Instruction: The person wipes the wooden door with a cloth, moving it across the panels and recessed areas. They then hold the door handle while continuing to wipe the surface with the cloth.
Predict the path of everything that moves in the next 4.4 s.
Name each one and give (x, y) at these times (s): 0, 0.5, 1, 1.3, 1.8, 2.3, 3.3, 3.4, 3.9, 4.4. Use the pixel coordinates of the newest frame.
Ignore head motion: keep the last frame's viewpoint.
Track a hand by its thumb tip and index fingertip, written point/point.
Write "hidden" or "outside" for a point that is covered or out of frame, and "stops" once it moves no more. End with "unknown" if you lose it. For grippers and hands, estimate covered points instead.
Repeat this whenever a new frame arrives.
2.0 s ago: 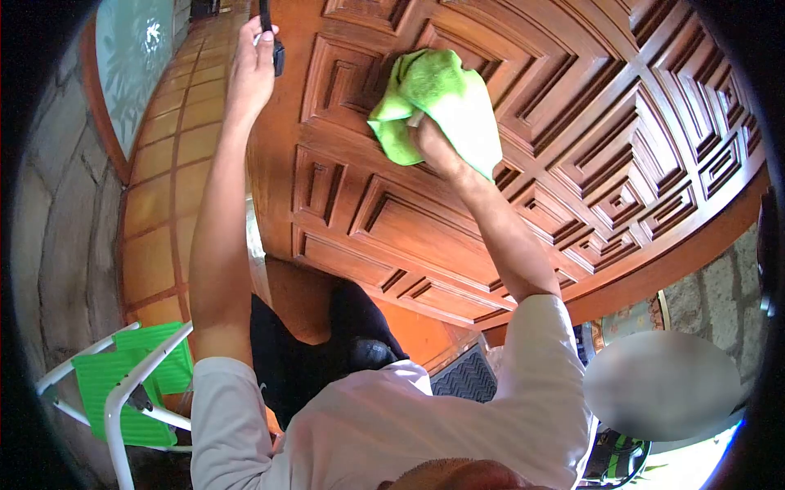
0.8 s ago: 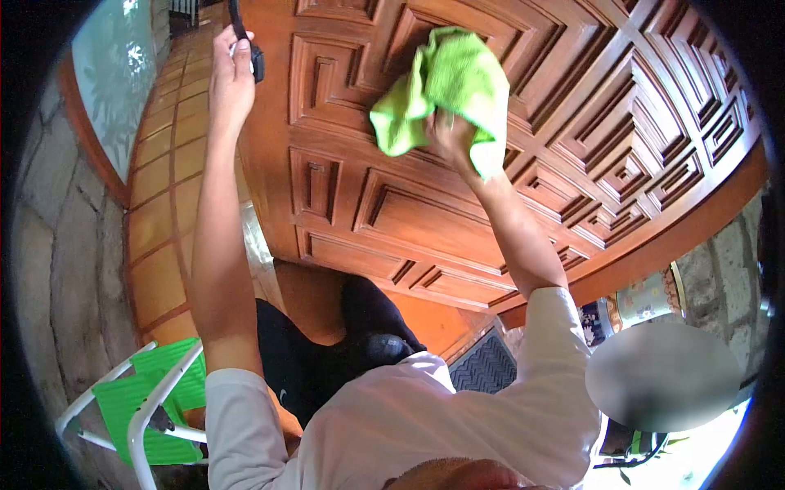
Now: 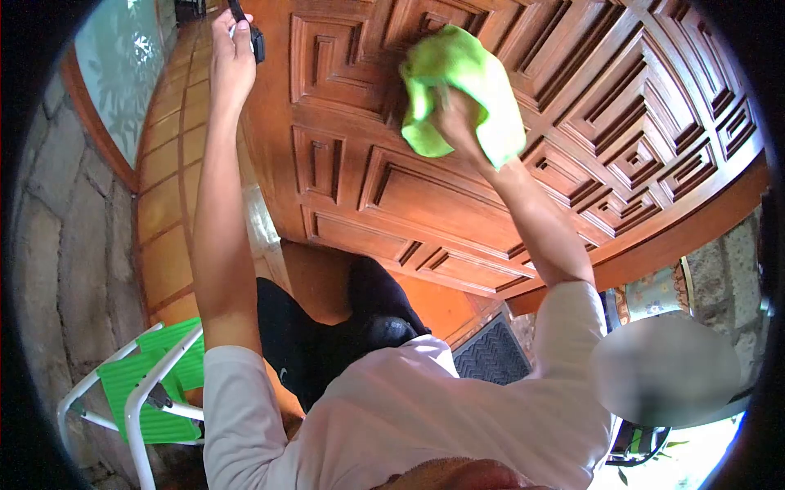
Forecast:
green microfiber cloth: (464, 86) (505, 120) (534, 122) (564, 35) (548, 103) (565, 101) (568, 82) (567, 119) (581, 159) (614, 140)
right hand: (433, 79)/(425, 64) (482, 126)/(490, 100) (521, 117)/(528, 93) (579, 20)/outside (518, 93)/(546, 74) (540, 82)/(569, 62) (576, 81)/(603, 72) (554, 110)/(592, 98) (564, 148)/(600, 132) (607, 131)/(641, 106)

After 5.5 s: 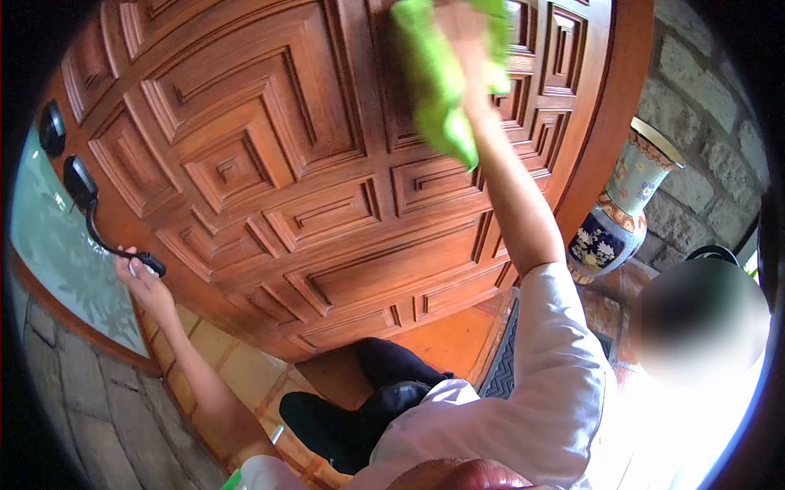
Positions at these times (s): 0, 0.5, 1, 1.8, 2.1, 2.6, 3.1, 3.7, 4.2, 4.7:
green microfiber cloth: (444, 67) (508, 83) (479, 92) (422, 113) (485, 125) (453, 176) (497, 157) (511, 153) (530, 141) (531, 114)
right hand: (439, 30)/outside (513, 41)/(504, 35) unknown

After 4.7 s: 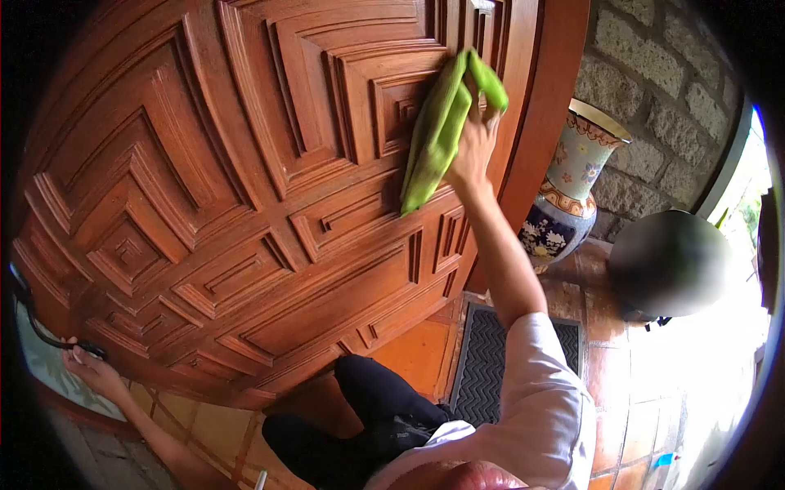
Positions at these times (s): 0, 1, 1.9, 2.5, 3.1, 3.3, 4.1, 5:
green microfiber cloth: (446, 116) (471, 91) (482, 119) (446, 147) (435, 144) (439, 125) (435, 149) (410, 199)
right hand: (431, 108)/(450, 70) (484, 56)/(494, 30) (481, 99)/(487, 76) (432, 143)/(457, 111) (425, 142)/(445, 106) (428, 106)/(445, 72) (410, 140)/(434, 106) (404, 182)/(422, 152)

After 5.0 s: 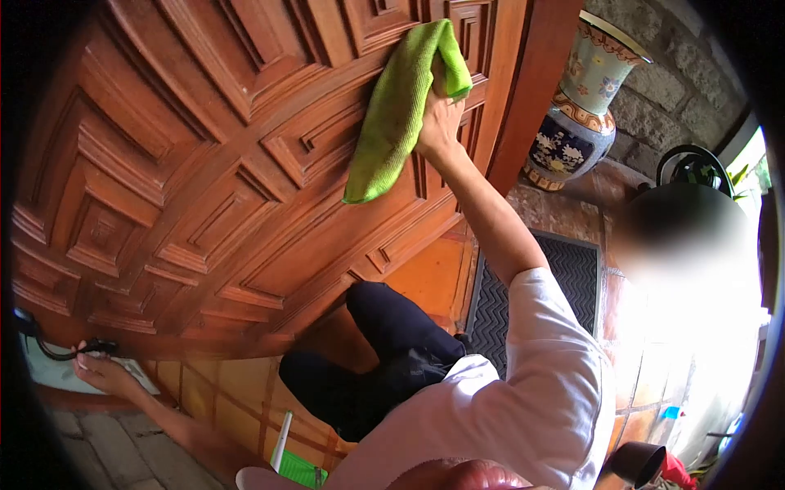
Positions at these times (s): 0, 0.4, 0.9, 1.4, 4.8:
green microfiber cloth: (405, 104) (440, 90) (494, 57) (415, 111) (208, 301)
left hand: (78, 351)/(75, 343) (78, 349)/(77, 342) (82, 350)/(79, 343) (78, 352)/(77, 337) (65, 381)/(72, 365)
right hand: (396, 86)/(413, 50) (427, 56)/(453, 32) (466, 28)/(491, 6) (389, 98)/(394, 70) (212, 290)/(174, 287)

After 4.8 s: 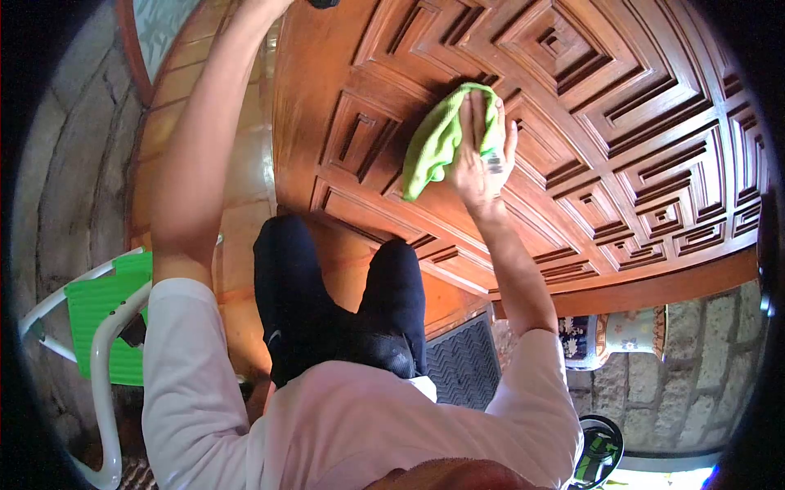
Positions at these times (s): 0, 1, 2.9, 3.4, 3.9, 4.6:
green microfiber cloth: (448, 132) (392, 90) hidden hidden (540, 238) (585, 168)
right hand: (453, 133)/(463, 95) (397, 90)/(423, 52) unknown

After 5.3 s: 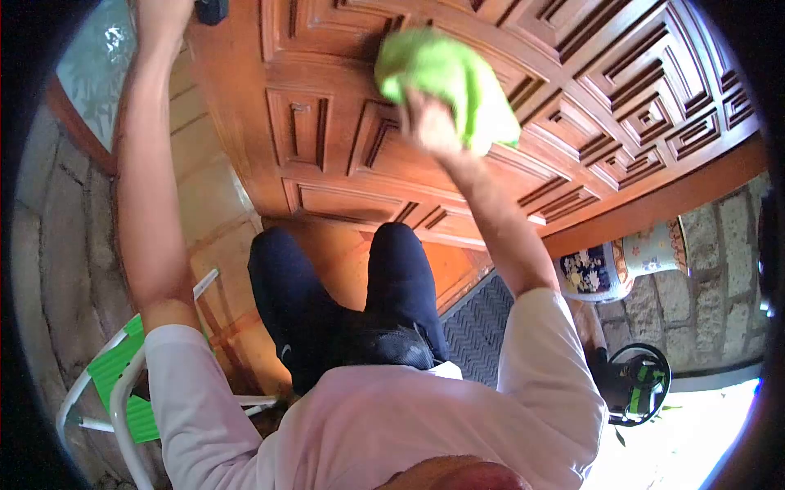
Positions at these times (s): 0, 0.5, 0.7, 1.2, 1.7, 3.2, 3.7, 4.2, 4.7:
green microfiber cloth: (448, 83) (460, 86) (454, 42) (575, 110) (579, 98) (633, 174) (639, 188) (638, 176) (609, 175)
right hand: (398, 108)/(398, 83) (412, 95)/(403, 80) (390, 49)/(380, 18) (547, 88)/(565, 68) (538, 79)/(573, 68) (618, 148)/(624, 141) (622, 159)/(634, 152) (613, 148)/(622, 144) (581, 161)/(587, 157)

